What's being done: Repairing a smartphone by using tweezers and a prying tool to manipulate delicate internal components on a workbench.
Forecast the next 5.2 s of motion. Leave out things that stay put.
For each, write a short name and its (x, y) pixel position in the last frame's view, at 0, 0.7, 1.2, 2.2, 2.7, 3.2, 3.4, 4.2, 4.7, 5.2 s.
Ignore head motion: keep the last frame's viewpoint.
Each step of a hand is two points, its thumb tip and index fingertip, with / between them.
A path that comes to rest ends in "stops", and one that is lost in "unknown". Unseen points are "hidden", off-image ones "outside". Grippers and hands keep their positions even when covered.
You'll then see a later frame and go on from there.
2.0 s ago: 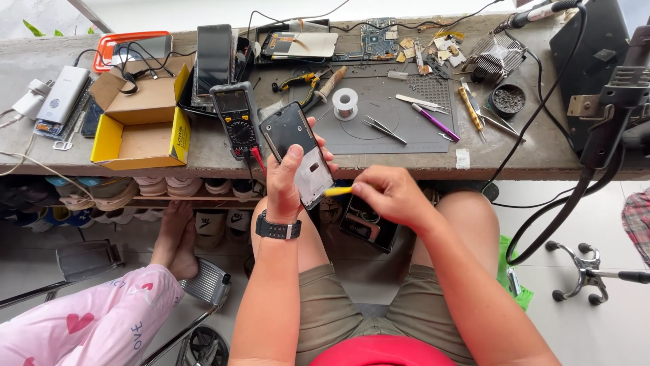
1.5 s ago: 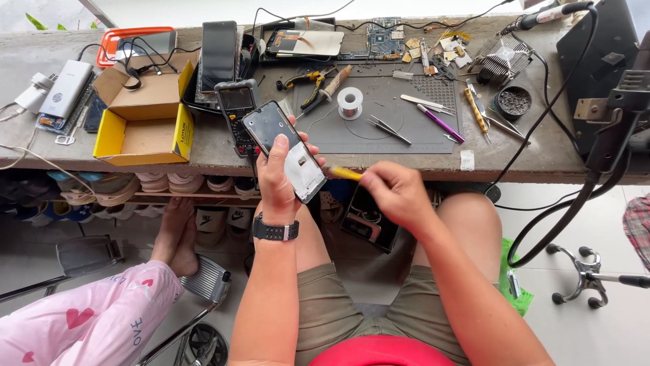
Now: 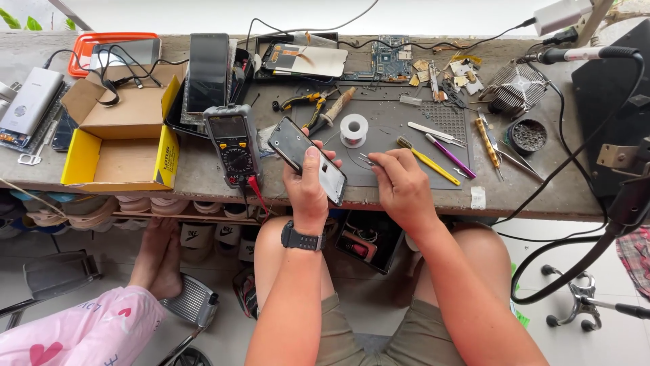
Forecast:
dark metal tweezers: (372, 163) (369, 173) (360, 179) (355, 178) (356, 179) (384, 172) (392, 179) (391, 183) (391, 185) (384, 174)
left hand: (313, 148)/(307, 130) (304, 152)/(300, 135) (315, 150)/(313, 137) (316, 145)/(317, 138) (316, 144)/(318, 139) (315, 145)/(316, 136) (316, 149)/(308, 133) (322, 153)/(310, 134) (322, 157)/(314, 141) (296, 147)/(315, 141)
right hand: (376, 166)/(370, 157) (369, 175)/(362, 167) (366, 179)/(363, 176) (362, 176)/(360, 175) (364, 175)/(361, 174) (396, 172)/(384, 166) (396, 179)/(387, 175) (373, 221)/(370, 241) (385, 185)/(382, 181) (376, 183)/(377, 153)

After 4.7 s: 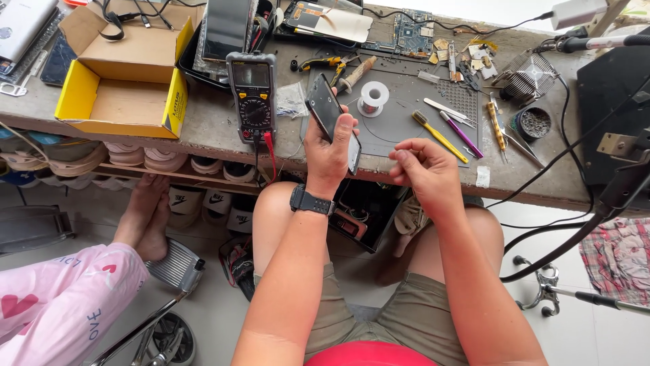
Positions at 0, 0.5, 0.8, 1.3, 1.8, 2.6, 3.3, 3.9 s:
dark metal tweezers: (408, 153) (403, 141) (407, 138) (392, 158) stops
left hand: (346, 115)/(338, 99) (320, 103)/(336, 102) (331, 109)/(329, 95) (357, 134)/(336, 102) (355, 131)/(335, 102) stops
right hand: (401, 153)/(399, 148) (394, 150)/(397, 121) (397, 134)/(389, 118) (375, 154)/(375, 148) stops

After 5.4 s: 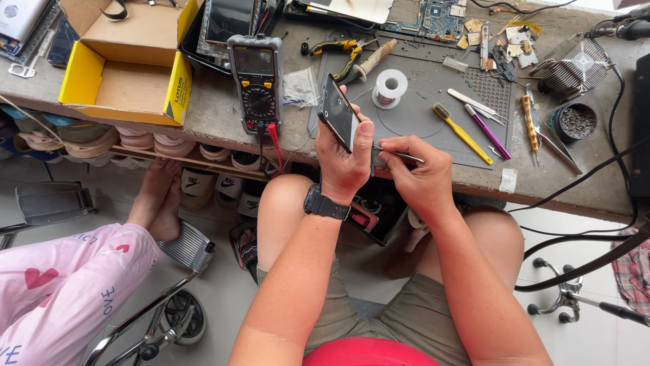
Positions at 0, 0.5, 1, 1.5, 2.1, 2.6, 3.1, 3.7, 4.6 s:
dark metal tweezers: (399, 155) (403, 156) (403, 154) (403, 153) (406, 152) (402, 154) (402, 153) (453, 133) hidden
left hand: (364, 122)/(341, 90) (369, 126)/(345, 93) (369, 125)/(347, 93) (369, 126)/(347, 93) (365, 123)/(344, 91) (366, 122)/(345, 91) (356, 114)/(340, 87) (354, 112)/(340, 85) (347, 115)/(337, 88)
right hand: (382, 148)/(384, 149) (384, 151)/(385, 150) (386, 148)/(387, 149) (386, 147)/(387, 149) (387, 150)/(389, 149) (383, 149)/(383, 148) (383, 146)/(384, 146) (445, 129)/(440, 128) (462, 138)/(466, 139)

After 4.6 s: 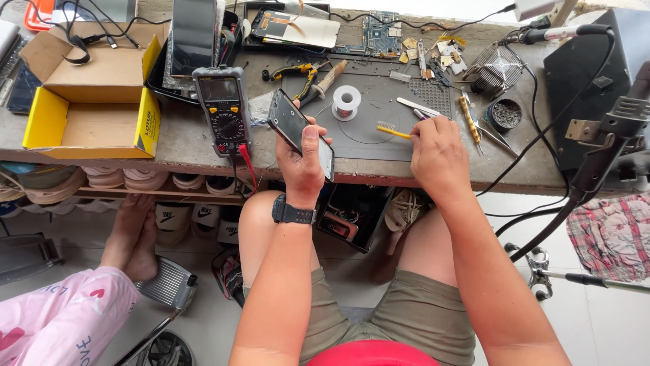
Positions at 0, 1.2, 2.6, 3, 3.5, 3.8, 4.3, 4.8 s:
disassembled smartphone frame: (302, 134) (299, 136) (311, 143) (305, 138) (307, 136) (312, 137) (316, 135) (316, 134)
yellow toothbrush: (406, 135) (355, 162) (360, 201) (360, 184) (397, 133) (404, 133) stops
dark metal tweezers: hidden hidden (387, 190) (390, 181) (418, 114) (410, 146) (373, 164) (358, 163)
left hand: (309, 128)/(297, 106) (294, 122)/(307, 102) (323, 144)/(328, 111) (317, 134)/(320, 105) (316, 122)/(322, 114) (324, 136)/(328, 126) (325, 131)/(327, 118) (325, 131)/(324, 114)
right hand: (415, 138)/(418, 139) (366, 166)/(356, 162) (369, 200)/(360, 200) (372, 185)/(361, 182) (404, 135)/(403, 131) (394, 142)/(379, 134) (360, 166)/(365, 160) (364, 171)/(357, 169)

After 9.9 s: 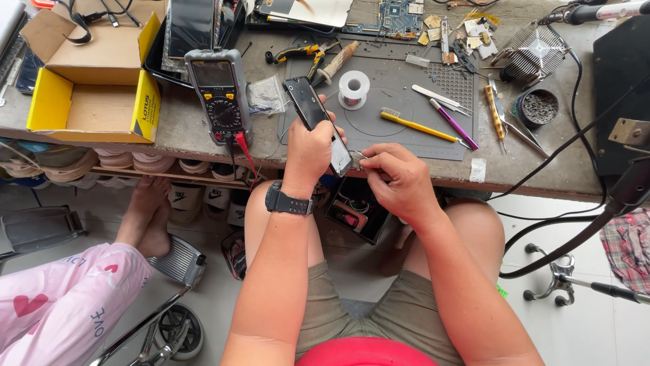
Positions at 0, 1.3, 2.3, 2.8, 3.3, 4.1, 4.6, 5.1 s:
dark metal tweezers: (364, 157) (360, 155) (358, 154) (357, 154) (356, 153) (355, 150) stops
right hand: (371, 167)/(363, 169) (369, 162)/(363, 164) (367, 163)/(362, 165) (368, 163)/(363, 165) (367, 161)/(362, 164) (364, 158)/(359, 158) stops

